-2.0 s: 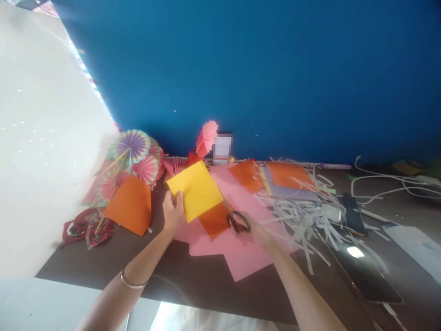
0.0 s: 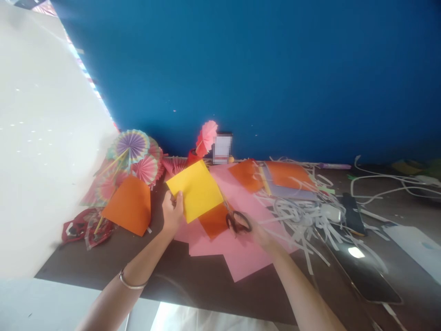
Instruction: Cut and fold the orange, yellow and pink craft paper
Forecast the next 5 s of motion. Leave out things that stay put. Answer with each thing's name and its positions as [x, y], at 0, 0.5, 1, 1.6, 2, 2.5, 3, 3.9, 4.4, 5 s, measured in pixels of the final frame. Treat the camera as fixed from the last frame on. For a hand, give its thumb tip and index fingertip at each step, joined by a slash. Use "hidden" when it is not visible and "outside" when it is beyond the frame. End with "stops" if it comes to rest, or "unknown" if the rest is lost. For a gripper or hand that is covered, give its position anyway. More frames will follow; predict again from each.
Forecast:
yellow paper square: [196, 190] [195, 190] [195, 189] [194, 189] [193, 189] [193, 189] [194, 188] [199, 194] [204, 197] [204, 197]
right hand: [233, 212]/[231, 226] [233, 211]/[231, 225] [232, 213]/[234, 226] [230, 213]/[234, 227] [230, 213]/[236, 226] [229, 214]/[236, 225] [231, 212]/[240, 223] [231, 212]/[240, 224] [231, 211]/[233, 226] [231, 212]/[233, 226]

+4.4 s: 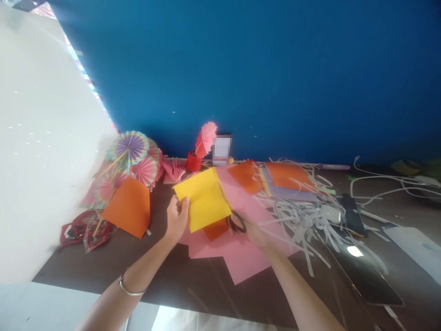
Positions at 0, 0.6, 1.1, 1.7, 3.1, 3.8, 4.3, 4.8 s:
yellow paper square: [204, 199] [204, 198] [203, 199] [204, 200] [210, 206] [212, 208] [214, 210] [214, 211]
left hand: [188, 198]/[186, 195] [188, 198]/[187, 197] [188, 197]/[186, 198] [189, 198]/[188, 197] [195, 200]/[194, 198] [196, 202]/[195, 198] [198, 203]/[197, 197] [198, 205]/[198, 200]
right hand: [230, 213]/[233, 228] [231, 213]/[233, 228] [229, 214]/[232, 227] [230, 214]/[230, 226] [234, 215]/[224, 211] unknown

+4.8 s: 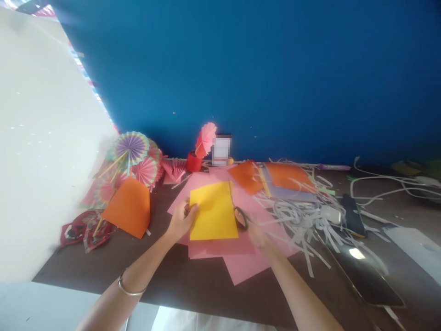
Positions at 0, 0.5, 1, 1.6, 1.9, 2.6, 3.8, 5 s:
yellow paper square: [214, 211] [214, 213] [215, 215] [216, 217] [216, 217] [206, 204] [172, 189] [168, 198]
black-handled scissors: [238, 215] [238, 215] [239, 214] [240, 214] [239, 213] [240, 209] [251, 190] [251, 190]
narrow yellow paper strip: hidden hidden hidden hidden hidden [216, 237] [216, 237] [217, 222]
left hand: [198, 205]/[197, 200] [199, 206]/[197, 202] [199, 207]/[199, 204] [200, 208]/[199, 208] [200, 208]/[200, 206] [191, 199]/[190, 196] [191, 206]/[195, 201] [200, 214]/[203, 215]
right hand: [234, 209]/[226, 207] [234, 211]/[226, 208] [235, 209]/[226, 206] [235, 207]/[227, 204] [235, 207]/[226, 204] [237, 205]/[237, 214] unknown

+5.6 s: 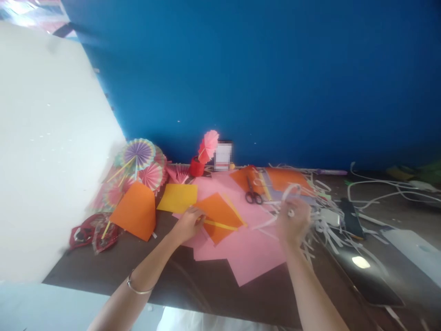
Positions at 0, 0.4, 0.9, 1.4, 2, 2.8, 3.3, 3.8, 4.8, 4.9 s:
thin white tape roll: [292, 195] [279, 189] [229, 212] [219, 216] [222, 213] [222, 209] [220, 210] [220, 214] stops
left hand: [203, 217]/[207, 218] [204, 216]/[207, 218] [210, 223]/[216, 212] [210, 216]/[208, 205] [212, 216]/[211, 213] [212, 219]/[209, 204] [212, 218]/[208, 204] [210, 217]/[212, 210] stops
right hand: [284, 202]/[287, 198] [280, 198]/[283, 194] [243, 211]/[241, 202] [230, 222]/[230, 219] [230, 216]/[231, 212] [232, 211]/[233, 210] [234, 211]/[232, 206] [234, 210]/[231, 209] [233, 211]/[231, 213] [233, 212]/[230, 214]

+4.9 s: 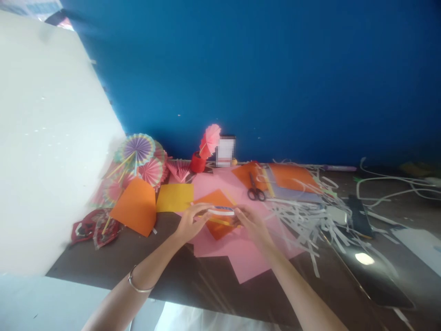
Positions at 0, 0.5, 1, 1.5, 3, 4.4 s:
thin white tape roll: [221, 211] [222, 208] [225, 239] [229, 243] [241, 221] [244, 210]
narrow yellow paper strip: hidden [224, 204] [203, 207] [184, 235] [210, 229] hidden
left hand: [211, 212]/[214, 207] [198, 198]/[199, 203] [212, 212]/[212, 218] [215, 222]/[219, 225] [196, 205]/[191, 199] [223, 210]/[215, 205]
right hand: [234, 209]/[232, 211] [232, 213]/[234, 206] [231, 221]/[220, 223] [225, 236]/[225, 236] [252, 208]/[251, 212] [237, 218]/[230, 214]

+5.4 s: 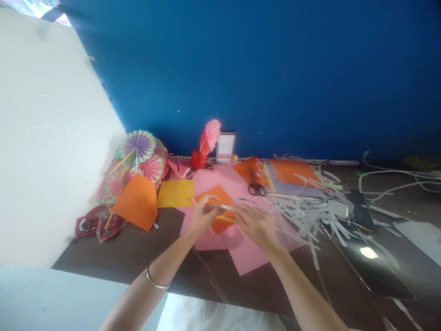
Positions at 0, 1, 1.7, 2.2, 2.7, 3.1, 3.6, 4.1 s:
left hand: [223, 206]/[218, 201] [224, 204]/[216, 199] [224, 205]/[216, 200] [224, 203]/[216, 200] [223, 202]/[219, 200] [222, 202]/[219, 198] [215, 198]/[212, 193] [210, 195]/[206, 189]

